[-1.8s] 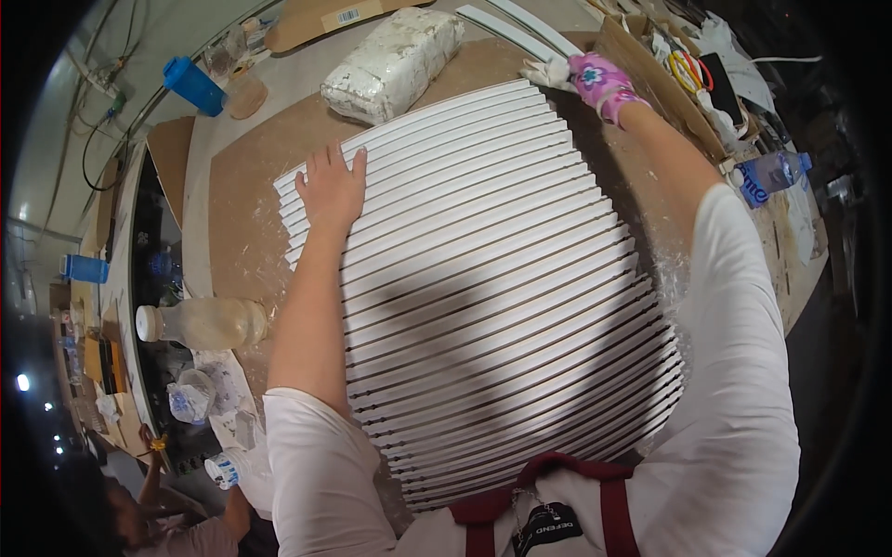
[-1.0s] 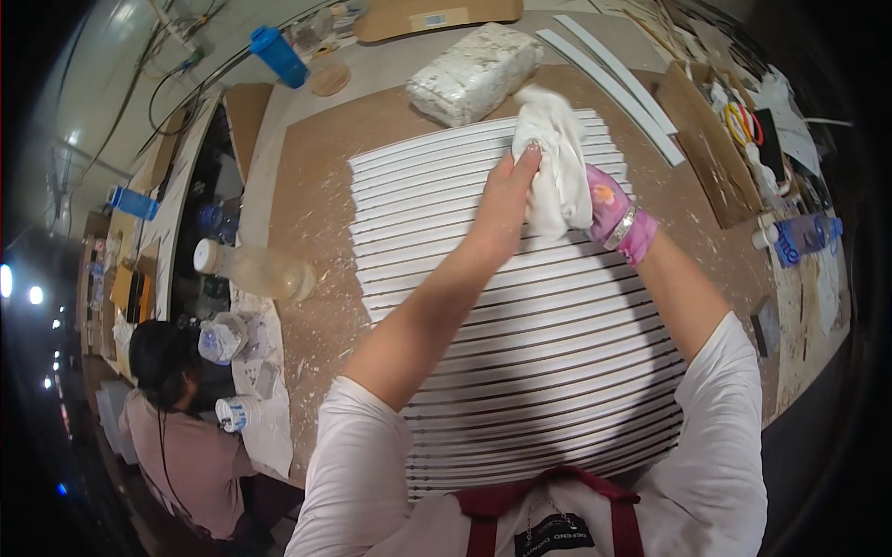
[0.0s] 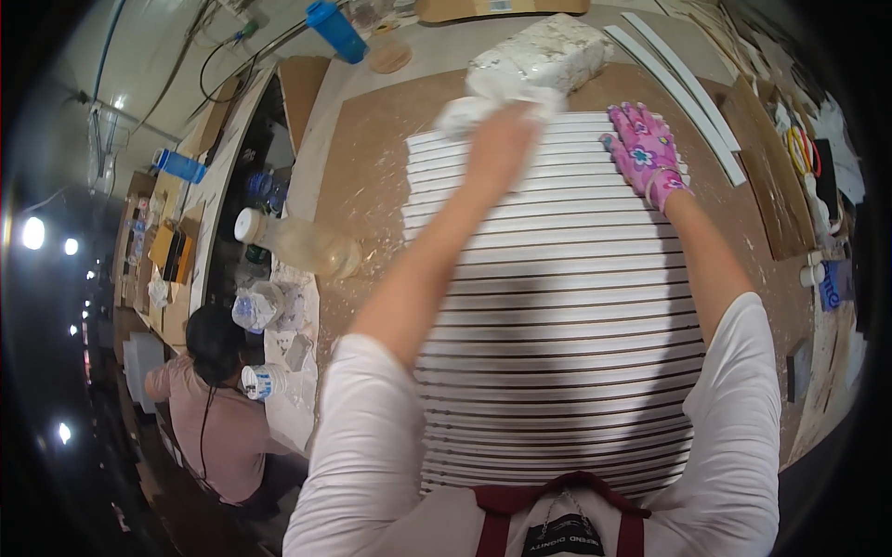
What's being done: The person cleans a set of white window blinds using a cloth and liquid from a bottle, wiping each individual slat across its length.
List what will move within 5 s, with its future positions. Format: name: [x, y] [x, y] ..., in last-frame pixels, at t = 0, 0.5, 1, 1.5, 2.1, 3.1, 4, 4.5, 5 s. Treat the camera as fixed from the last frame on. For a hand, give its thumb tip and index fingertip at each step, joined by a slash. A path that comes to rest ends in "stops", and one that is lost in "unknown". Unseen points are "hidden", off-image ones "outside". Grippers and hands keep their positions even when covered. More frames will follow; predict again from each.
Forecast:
white cloth: [499, 109] [436, 112] [415, 134] [363, 176] [365, 195] [606, 195] [486, 167] [565, 97] [618, 93]
left hand: [532, 129]/[524, 106] [467, 99]/[459, 103] [413, 132]/[406, 128] [388, 172]/[384, 165] [354, 189]/[357, 178] [604, 213]/[604, 179] [452, 149]/[439, 124] [464, 142]/[447, 124] [460, 144]/[446, 127]
right hand: [609, 141]/[616, 111] [608, 140]/[614, 110] [604, 139]/[612, 110] [602, 139]/[608, 109] [598, 136]/[604, 109] [601, 135]/[601, 104] [470, 204]/[469, 165] [573, 107]/[582, 102] [623, 92]/[624, 86]

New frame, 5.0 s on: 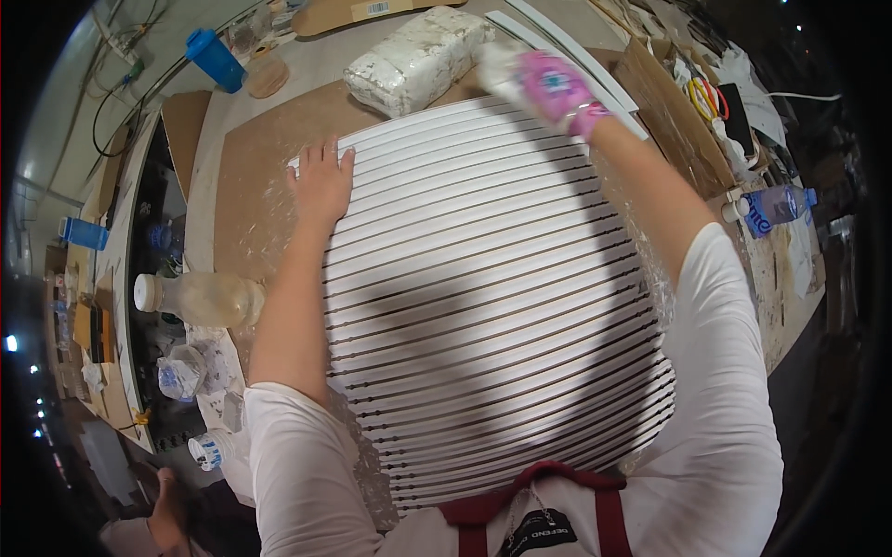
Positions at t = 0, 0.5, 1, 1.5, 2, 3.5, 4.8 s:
white cloth: [510, 75] [431, 145] [569, 99] [561, 111] [579, 152] [697, 273] [601, 255]
left hand: [350, 155]/[333, 140] [342, 157]/[324, 142] [411, 166]/[386, 130] unknown
right hand: [515, 73]/[516, 67] [431, 179]/[421, 165] [574, 113]/[577, 108] [569, 132]/[567, 122] [589, 179]/[589, 156] [713, 280]/[714, 260] [636, 241]/[626, 208]

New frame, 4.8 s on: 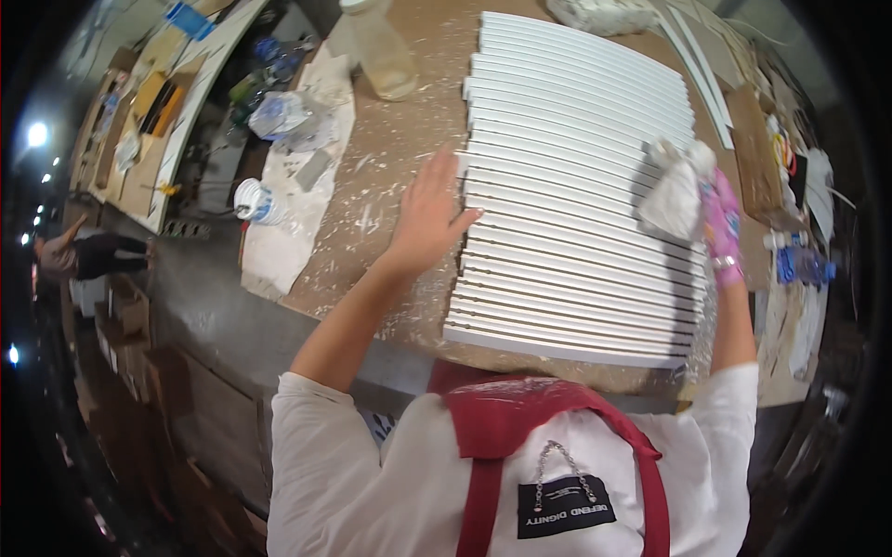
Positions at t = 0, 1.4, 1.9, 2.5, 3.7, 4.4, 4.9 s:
white cloth: [677, 189] [655, 201] [679, 256] [706, 275] [591, 389] [606, 385] [731, 327]
set of white blind slats: [578, 188] [578, 188] [578, 188] [578, 188] [571, 194] [566, 215] [588, 203]
left hand: [480, 213]/[459, 158] [527, 190]/[526, 146] [529, 352]/[565, 288] [534, 349]/[565, 287] [553, 46]/[531, 28] [559, 80]/[544, 54] [543, 342]/[564, 317]
right hand: [705, 188]/[704, 167] [634, 210]/[629, 198] [641, 267]/[638, 255] [712, 268]/[714, 256] [584, 373]/[576, 383] [580, 386]/[586, 358] [748, 324]/[756, 313]

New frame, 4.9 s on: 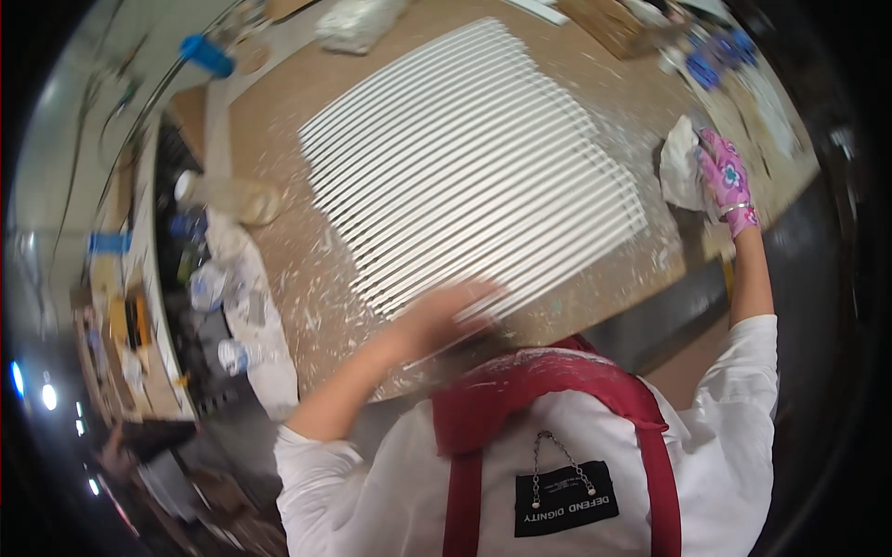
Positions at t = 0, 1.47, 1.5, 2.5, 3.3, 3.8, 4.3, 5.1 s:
white cloth: [683, 167] [691, 129] stops
set of white blind slats: [467, 174] [457, 161] [461, 162] [450, 161] [438, 145] [445, 166] [444, 163] [449, 159]
left hand: [490, 324]/[498, 289] [351, 149]/[345, 154] [352, 138]/[345, 145] [339, 80]/[324, 65] [293, 123]/[273, 113] [316, 103]/[302, 109] [313, 90]/[298, 91] [337, 83]/[317, 86]
right hand: [699, 150]/[699, 134] [617, 196]/[637, 197] [617, 215]/[638, 217] [456, 288]/[452, 302] [435, 16]/[432, 1] [447, 29]/[451, 18] [439, 19]/[442, 2] [447, 25]/[448, 8]

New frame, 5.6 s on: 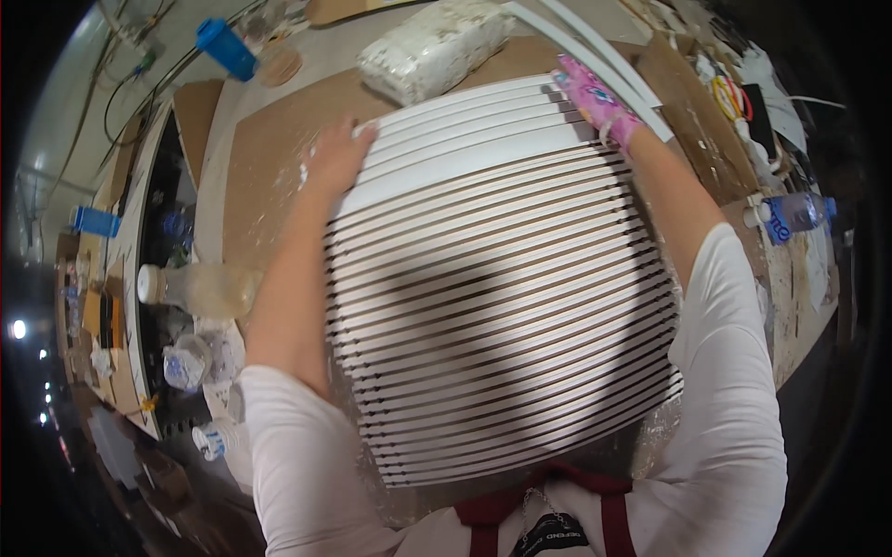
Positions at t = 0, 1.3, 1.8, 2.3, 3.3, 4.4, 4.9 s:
set of white blind slats: [495, 272] [493, 269] [490, 274] [496, 277] [500, 295] [510, 307] [508, 315]
left hand: [366, 123]/[347, 119] [353, 235]/[325, 216] [347, 219]/[308, 201] [355, 335]/[334, 321] [384, 418]/[364, 397] [398, 464]/[374, 443] [397, 455]/[360, 433]
right hand: [558, 79]/[565, 60] [610, 150]/[611, 137] [601, 131]/[611, 109] [643, 242]/[644, 243] [671, 332]/[673, 313] [668, 382]/[676, 355] [669, 367]/[682, 337]

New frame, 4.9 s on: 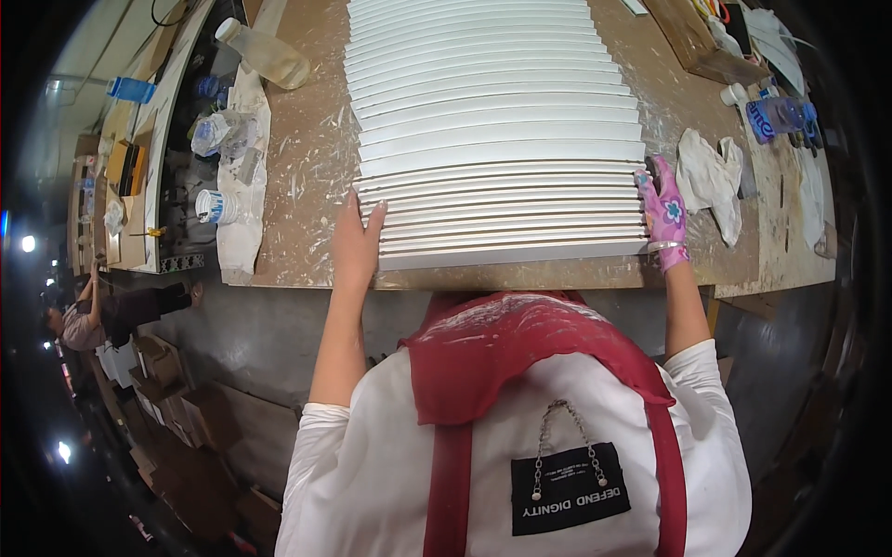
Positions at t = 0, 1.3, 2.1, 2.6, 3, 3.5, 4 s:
set of white blind slats: [495, 114] [493, 132] [484, 117] [490, 133] stops
left hand: [379, 205]/[350, 193] [375, 152]/[349, 131] [317, 66]/[334, 70] [317, 99]/[316, 96] [420, 274]/[412, 210] [425, 264]/[409, 203] [363, 212]/[349, 186]
right hand: [641, 174]/[655, 159] [632, 147]/[650, 127] [619, 89]/[624, 79] [679, 119]/[673, 112] [635, 226]/[656, 196] [630, 218]/[649, 186] [638, 211]/[648, 184]

